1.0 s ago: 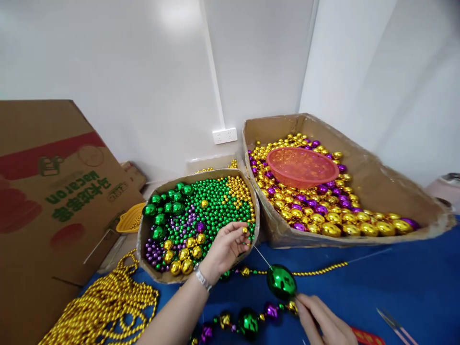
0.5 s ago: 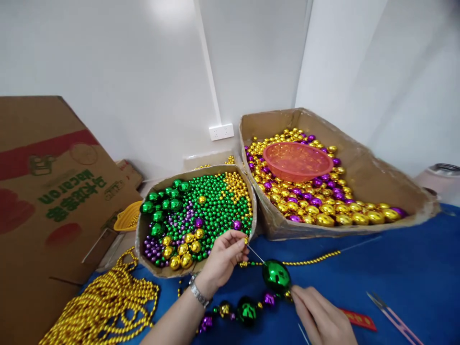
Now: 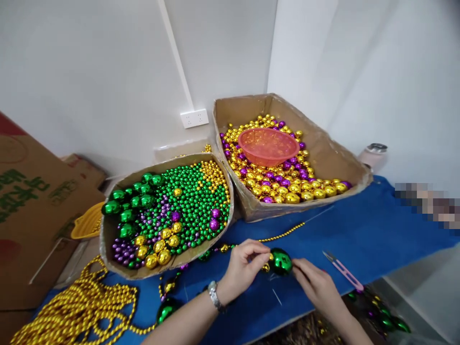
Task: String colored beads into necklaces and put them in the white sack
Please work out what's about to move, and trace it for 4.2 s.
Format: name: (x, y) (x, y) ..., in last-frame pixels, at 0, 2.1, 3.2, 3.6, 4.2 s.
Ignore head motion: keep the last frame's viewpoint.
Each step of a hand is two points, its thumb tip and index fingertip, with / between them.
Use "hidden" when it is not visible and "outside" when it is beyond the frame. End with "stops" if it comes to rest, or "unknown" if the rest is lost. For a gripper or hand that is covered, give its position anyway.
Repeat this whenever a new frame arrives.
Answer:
long beading needle: hidden hidden (245, 245) (239, 249) (243, 257)
large green bead: (280, 262) (248, 287) stops
small gold bead: (271, 258) (261, 278) stops
shiny purple bead: (214, 225) (214, 225) (215, 213) (213, 228) (220, 240)
left hand: (269, 255)/(272, 254) (182, 230)/(182, 226) (218, 219)/(218, 213) (213, 220)/(217, 217) (229, 239)/(223, 225)
right hand: (293, 267)/(287, 265) (279, 259)/(273, 249) (267, 273)/(258, 267) (261, 272)/(251, 265) (259, 274)/(249, 270)

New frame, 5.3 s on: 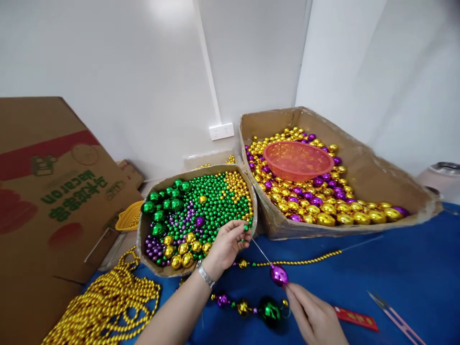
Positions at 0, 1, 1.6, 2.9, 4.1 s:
green, gold and purple bead necklace: (224, 301) (224, 301) (224, 301) (271, 309) (278, 300)
long beading needle: (262, 252) hidden hidden hidden (422, 283)
large green bead: (270, 310) (270, 310) (270, 310) (283, 303) (277, 304)
small gold bead: (285, 304) (285, 304) hidden (295, 296) (289, 295)
shiny purple bead: (278, 275) (296, 286) (326, 316) (315, 289) (303, 285)
small green bead: (246, 227) (286, 276) (316, 303) (318, 278) hidden
left hand: (244, 224)/(247, 223) (285, 266)/(288, 269) (314, 273)/(313, 280) (326, 251)/(320, 256) (327, 264)/(320, 271)
right hand: (290, 295)/(281, 287) (307, 294)/(301, 292) (310, 264)/(308, 266) unknown

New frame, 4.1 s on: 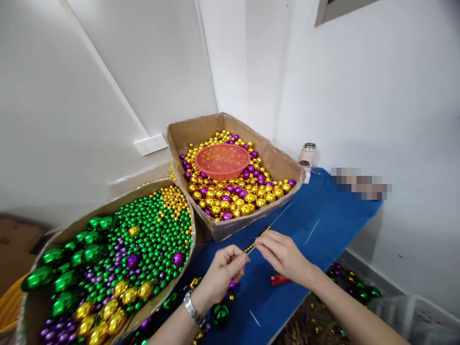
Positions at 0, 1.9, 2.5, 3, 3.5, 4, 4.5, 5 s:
green, gold and purple bead necklace: (210, 316) hidden hidden outside outside outside outside outside
large green bead: (220, 314) hidden hidden hidden hidden outside outside outside
shiny purple bead: (231, 285) hidden hidden outside hidden outside outside hidden
right hand: (258, 246)/(256, 248) (285, 300)/(294, 308) unknown

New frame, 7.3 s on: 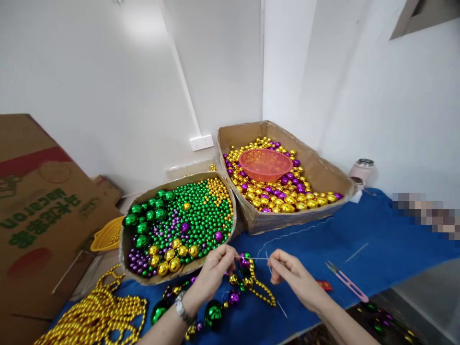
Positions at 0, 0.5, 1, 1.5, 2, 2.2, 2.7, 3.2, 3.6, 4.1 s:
green, gold and purple bead necklace: (224, 304) (231, 297) (228, 300) (200, 300) (146, 300) (201, 296) (221, 265) (230, 257) (233, 273) (243, 262)
large green bead: (213, 314) (213, 313) (211, 317) (210, 263) (122, 221) (181, 219) (211, 209) (232, 214) (237, 227) (246, 225)
small gold bead: hidden hidden hidden hidden (109, 173) (175, 193) hidden hidden hidden hidden
shiny purple bead: (244, 262) (238, 255) (230, 246) (218, 233) (93, 135) (170, 174) (213, 178) (233, 184) (241, 199) (245, 201)
small green bead: (247, 256) (241, 247) (233, 234) (221, 216) (55, 63) (161, 147) (215, 162) (234, 167) (242, 183) (246, 185)
left hand: (236, 250)/(239, 260) (240, 242)/(240, 255) (234, 238)/(235, 251) (206, 184)/(209, 202) unknown
right hand: (268, 260)/(270, 270) (293, 230)/(290, 240) (277, 235)/(274, 237) (239, 214)/(259, 217) (120, 65)/(207, 78) (184, 131)/(225, 134) (232, 145)/(252, 156) (233, 158)/(251, 155) (232, 164)/(246, 164) (238, 163)/(258, 176)

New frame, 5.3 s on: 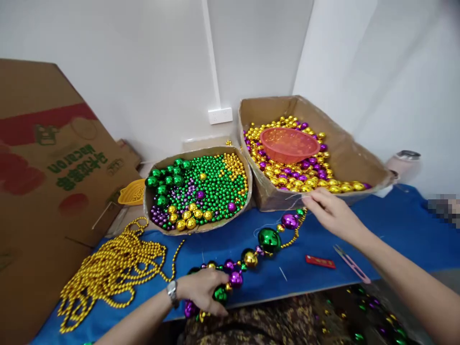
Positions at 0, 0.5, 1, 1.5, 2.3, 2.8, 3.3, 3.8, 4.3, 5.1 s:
green, gold and purple bead necklace: (248, 261) (235, 253) (221, 253) (221, 248) (223, 242) (222, 240) (224, 236) stops
large green bead: (269, 241) (257, 250) (255, 264) (254, 278) (256, 272) (254, 270) (255, 260) hidden hidden hidden
small gold bead: (280, 229) (270, 244) hidden hidden hidden hidden hidden hidden hidden hidden
shiny purple bead: (289, 222) (276, 237) (274, 257) (272, 258) (272, 244) (270, 236) (267, 227) (273, 231) (274, 228) (276, 225)
small green bead: (300, 212) (291, 237) (282, 260) hidden hidden hidden hidden hidden (273, 244) (295, 237)
left hand: (224, 319)/(225, 297) (202, 288)/(208, 266) (267, 278)/(264, 267) (279, 256)/(276, 262) (272, 252)/(273, 259) (260, 240)/(264, 243) (257, 244)/(254, 252) (271, 242)/(272, 252) (281, 256)/(282, 249) (271, 254)/(273, 251)
right hand: (301, 199)/(313, 212) (295, 229)/(299, 239) (284, 249)/(289, 264) (284, 257)/(281, 247) (302, 231)/(301, 232) (303, 223)/(303, 224) (320, 220)/(325, 221) (284, 236)/(280, 238) (280, 234)/(276, 240) (332, 227)/(328, 229)

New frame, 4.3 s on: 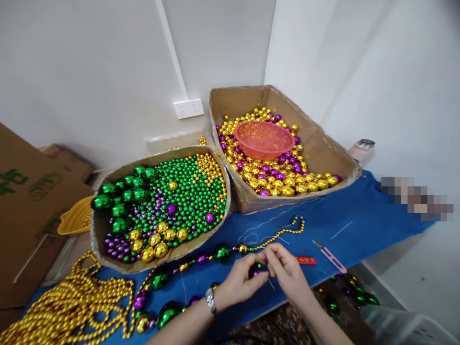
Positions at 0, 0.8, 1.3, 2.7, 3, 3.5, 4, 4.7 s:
small green bead: (259, 265) (282, 256) stops
left hand: (269, 275)/(269, 264) (258, 276)/(260, 269) (248, 244)/(247, 249) (246, 270)/(242, 248) stops
right hand: (266, 251)/(262, 257) (319, 240)/(314, 240) (265, 284)/(264, 294) (267, 274)/(257, 271) (265, 274)/(255, 271) (263, 274)/(253, 271) stops

